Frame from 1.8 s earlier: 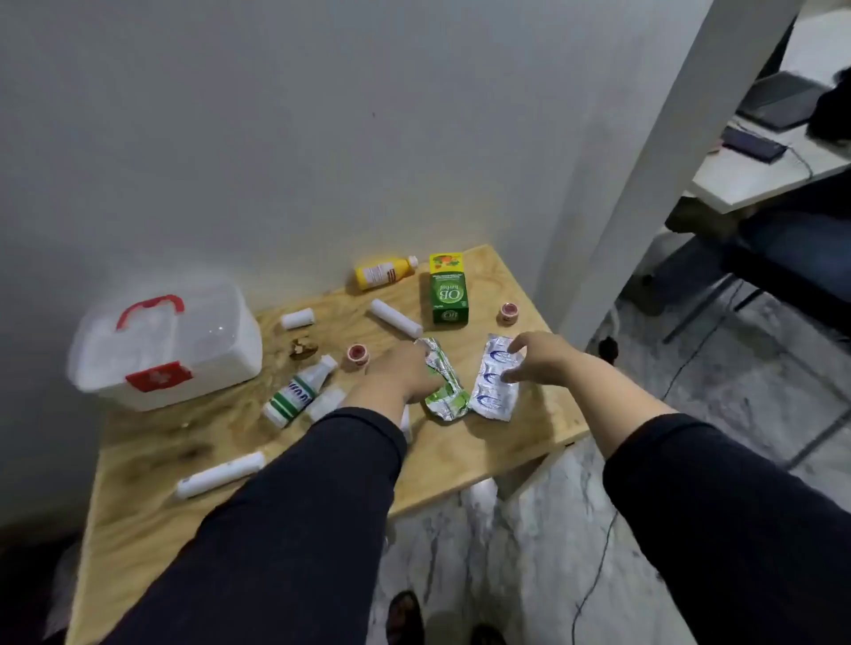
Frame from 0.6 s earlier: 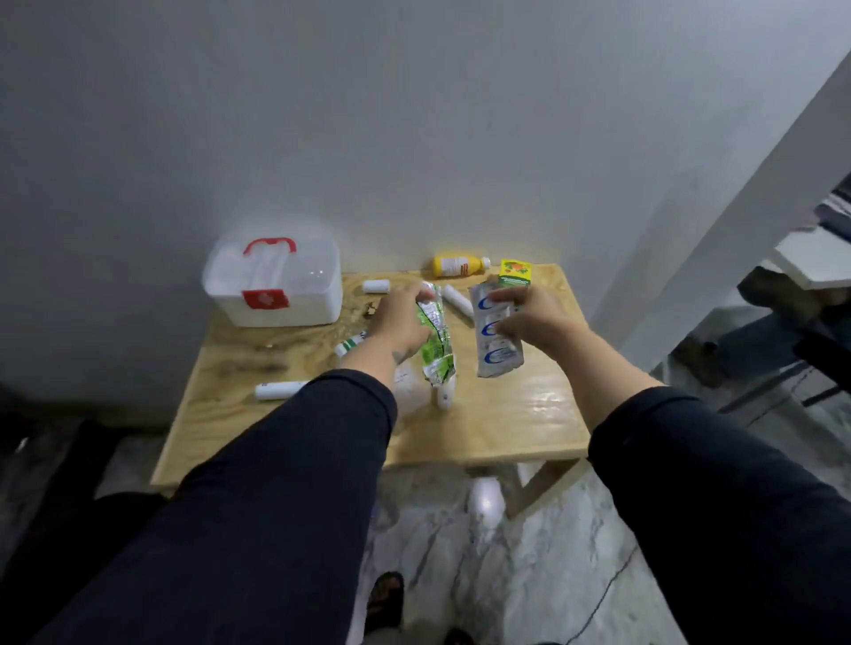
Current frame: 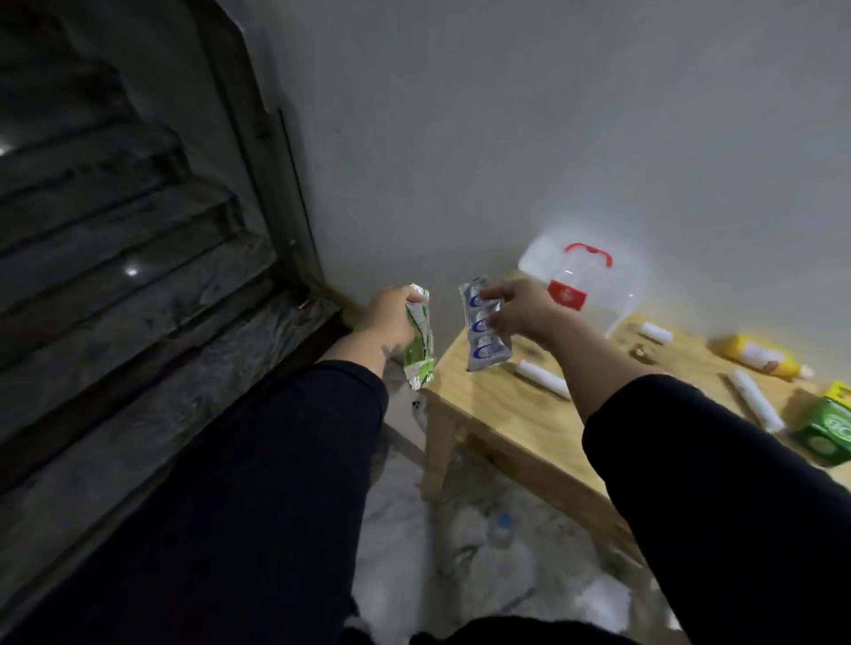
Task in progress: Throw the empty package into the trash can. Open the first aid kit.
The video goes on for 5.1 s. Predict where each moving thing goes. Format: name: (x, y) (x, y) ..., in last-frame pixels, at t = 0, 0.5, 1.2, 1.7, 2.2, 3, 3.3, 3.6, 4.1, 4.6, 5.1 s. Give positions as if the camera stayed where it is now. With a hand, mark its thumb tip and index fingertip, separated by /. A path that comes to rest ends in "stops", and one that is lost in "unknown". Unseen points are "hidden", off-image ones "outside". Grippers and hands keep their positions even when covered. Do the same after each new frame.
green and silver foil wrapper: (419, 338) (278, 367) hidden hidden hidden hidden hidden hidden hidden hidden hidden
silver and blue foil pack: (484, 324) (304, 341) (289, 369) (279, 389) hidden hidden hidden hidden hidden hidden hidden
left hand: (403, 327)/(419, 299) (262, 359)/(275, 339) (293, 429)/(299, 419) (294, 326)/(302, 317) (429, 276)/(451, 267) (536, 280)/(566, 239) (537, 279)/(566, 240) (542, 283)/(569, 245) (567, 231)/(586, 199) (582, 191)/(605, 171) (587, 194)/(626, 171)
right hand: (495, 324)/(480, 298) (318, 339)/(311, 328) (326, 412)/(324, 408) (330, 325)/(329, 312) (494, 301)/(507, 277) (562, 301)/(590, 258) (566, 299)/(587, 255) (575, 297)/(582, 263) (598, 269)/(616, 237) (591, 300)/(623, 295) (606, 298)/(631, 291)

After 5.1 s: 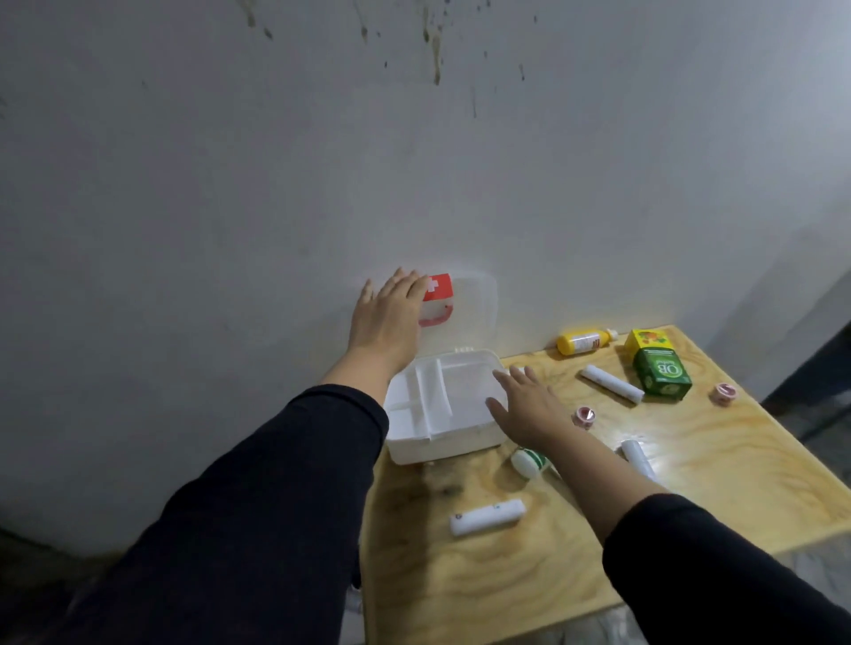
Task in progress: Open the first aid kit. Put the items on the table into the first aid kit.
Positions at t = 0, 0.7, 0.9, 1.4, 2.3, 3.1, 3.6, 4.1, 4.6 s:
green and yellow medicine box: (657, 364) (657, 364) (657, 364) (673, 347) (530, 350) (452, 399) (467, 407) stops
clear gauze packet: (597, 477) (597, 477) (597, 477) (597, 477) (597, 477) (597, 477) (597, 477) (587, 473) (575, 395)
left hand: (404, 310)/(423, 268) (581, 407)/(571, 401) (602, 392)/(597, 384) (592, 380)/(586, 375) (480, 410)/(442, 377) (459, 422)/(412, 388) stops
right hand: (488, 396)/(496, 369) (675, 407)/(679, 400) (673, 385)/(685, 374) (683, 369)/(694, 352) (554, 347)/(536, 317) (467, 397)/(454, 379) (530, 401)/(517, 391) (581, 488)/(585, 457) (584, 415)/(578, 377)

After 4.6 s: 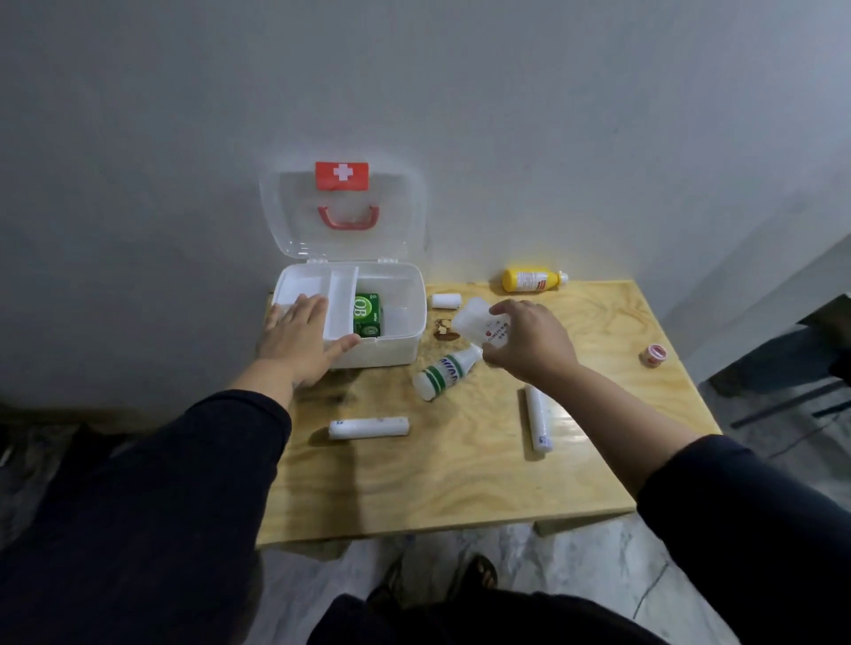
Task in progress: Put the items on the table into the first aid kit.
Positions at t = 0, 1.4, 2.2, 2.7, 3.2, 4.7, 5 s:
clear gauze packet: (481, 323) (366, 293) stops
white bottle with green label: (445, 372) (445, 372) (440, 374) (448, 342) (426, 247) (388, 292) (388, 292)
left hand: (355, 333)/(321, 293) (358, 329)/(321, 291) (354, 332)/(319, 293) (355, 331)/(321, 292) (355, 329)/(319, 292) (485, 285)/(484, 281) (491, 297)/(486, 298)
right hand: (484, 346)/(493, 307) (377, 304)/(370, 285) (450, 345)/(476, 347) (470, 312)/(478, 311) (437, 210)/(441, 192) (570, 289)/(561, 291) (557, 284)/(556, 289)

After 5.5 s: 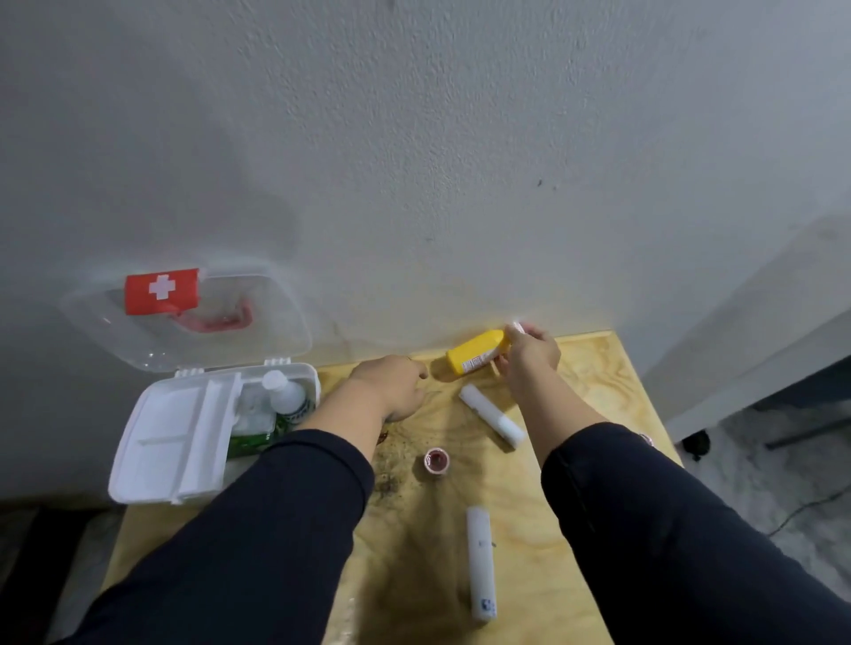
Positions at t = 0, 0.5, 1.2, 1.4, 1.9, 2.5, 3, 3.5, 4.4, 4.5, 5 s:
yellow bottle with white cap: (481, 350) (439, 356) (284, 423) (296, 431) (283, 445) (294, 427) stops
long white bandage roll: (250, 600) (250, 600) (250, 600) (250, 600) (250, 600) (238, 601) (328, 519) (494, 425) (485, 402) (482, 396) (350, 398)
long white bandage roll: (492, 414) (492, 414) (492, 414) (492, 414) (492, 414) (492, 414) (492, 414) (492, 414) (479, 413) (475, 409) (343, 411)
left hand: (424, 385)/(425, 368) (383, 392)/(392, 364) (248, 469)/(224, 425) (248, 471)/(225, 444) (218, 479)/(206, 445) (175, 544)/(174, 474) (208, 487)/(206, 440) (410, 434)/(418, 410) (418, 431)/(421, 409) (414, 433)/(418, 409) (264, 453)/(289, 409)
right hand: (505, 329)/(513, 324) (438, 309)/(445, 295) (261, 402)/(260, 380) (280, 424)/(270, 394) (249, 452)/(228, 434) (225, 615)/(224, 583) (322, 537)/(320, 503) (490, 430)/(494, 415) (475, 402)/(476, 382) (466, 403)/(481, 364) (325, 414)/(364, 347)

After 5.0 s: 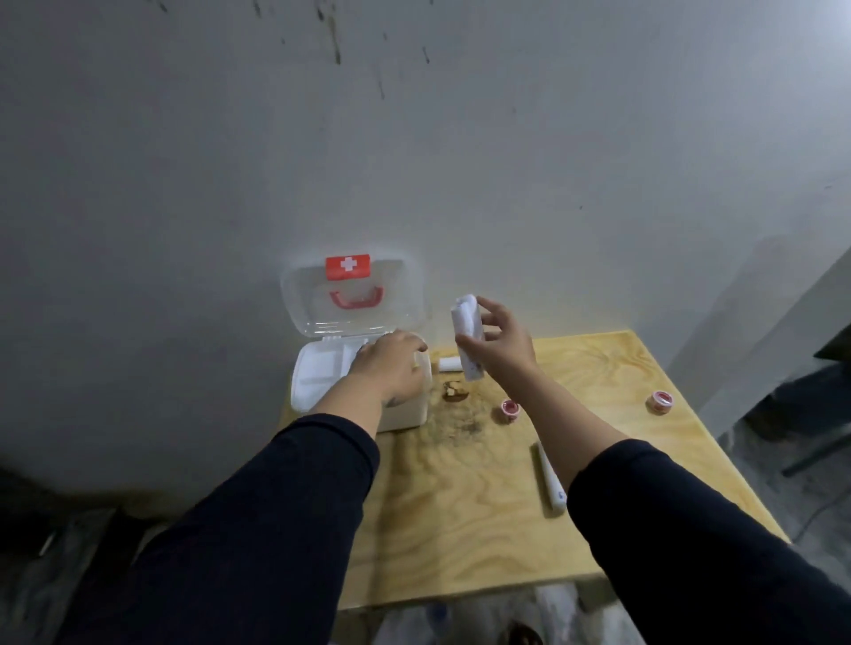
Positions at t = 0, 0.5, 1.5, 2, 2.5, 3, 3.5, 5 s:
long white bandage roll: (471, 330) (379, 356) (375, 378) (373, 388) stops
long white bandage roll: (464, 340) (374, 362) (380, 380) (382, 388) stops
long white bandage roll: (552, 479) (552, 479) (552, 479) (552, 479) (550, 437) hidden hidden (355, 382)
short white bandage roll: (451, 364) (451, 364) (451, 364) (451, 364) (451, 364) (448, 362) (450, 372) (319, 392)
left hand: (418, 361)/(425, 343) (337, 428)/(340, 384) (382, 381)/(392, 367) (478, 417)/(478, 419) (463, 440)/(463, 432) (397, 456)/(393, 448) (393, 455)/(391, 448) (320, 399)/(298, 366)
right hand: (459, 335)/(478, 300) (362, 360)/(382, 321) (422, 369)/(411, 357) (549, 431)/(536, 416) (529, 415)/(518, 415) (459, 353)/(447, 355) (451, 371)/(448, 369) (352, 366)/(338, 349)

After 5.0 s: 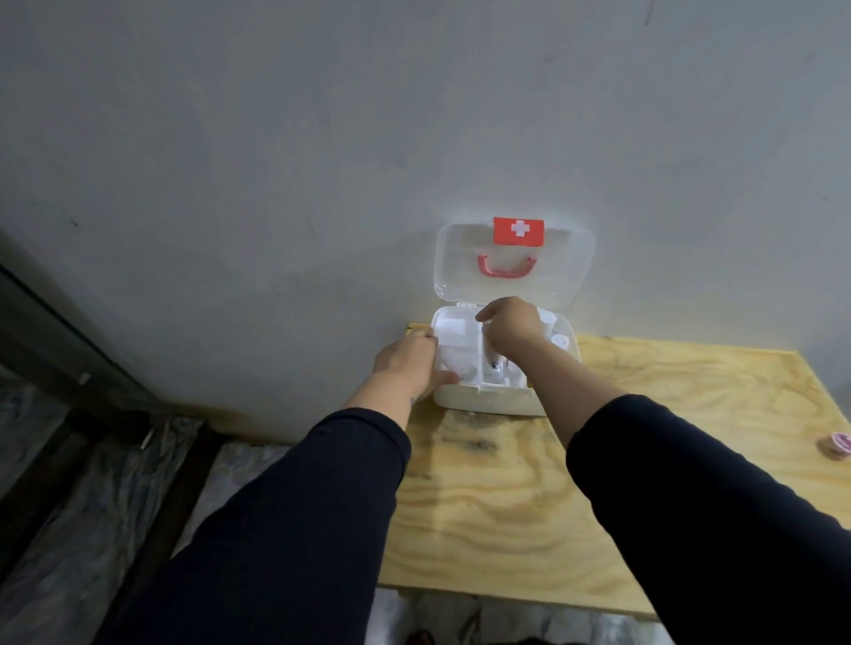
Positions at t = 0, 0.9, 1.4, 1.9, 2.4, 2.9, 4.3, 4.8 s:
small red and white tape roll: hidden (651, 419) (712, 413) (755, 413) (801, 412) (654, 311) (448, 321) (448, 321)
small red and white tape roll: (839, 444) (839, 444) (839, 444) (843, 441) (821, 416) (672, 312) (468, 327) (465, 333)
left hand: (462, 372)/(434, 330) (635, 400)/(630, 393) (678, 417)/(669, 412) (796, 448)/(779, 437) (761, 429)/(748, 418) (600, 338)/(601, 327) (488, 379)/(445, 316) (485, 380)/(444, 320)
right hand: (498, 341)/(479, 320) (659, 416)/(646, 398) (731, 417)/(704, 401) outside/(832, 427) (806, 411)/(799, 402) (654, 319)/(652, 301) (466, 333)/(457, 310) (461, 337)/(464, 304)

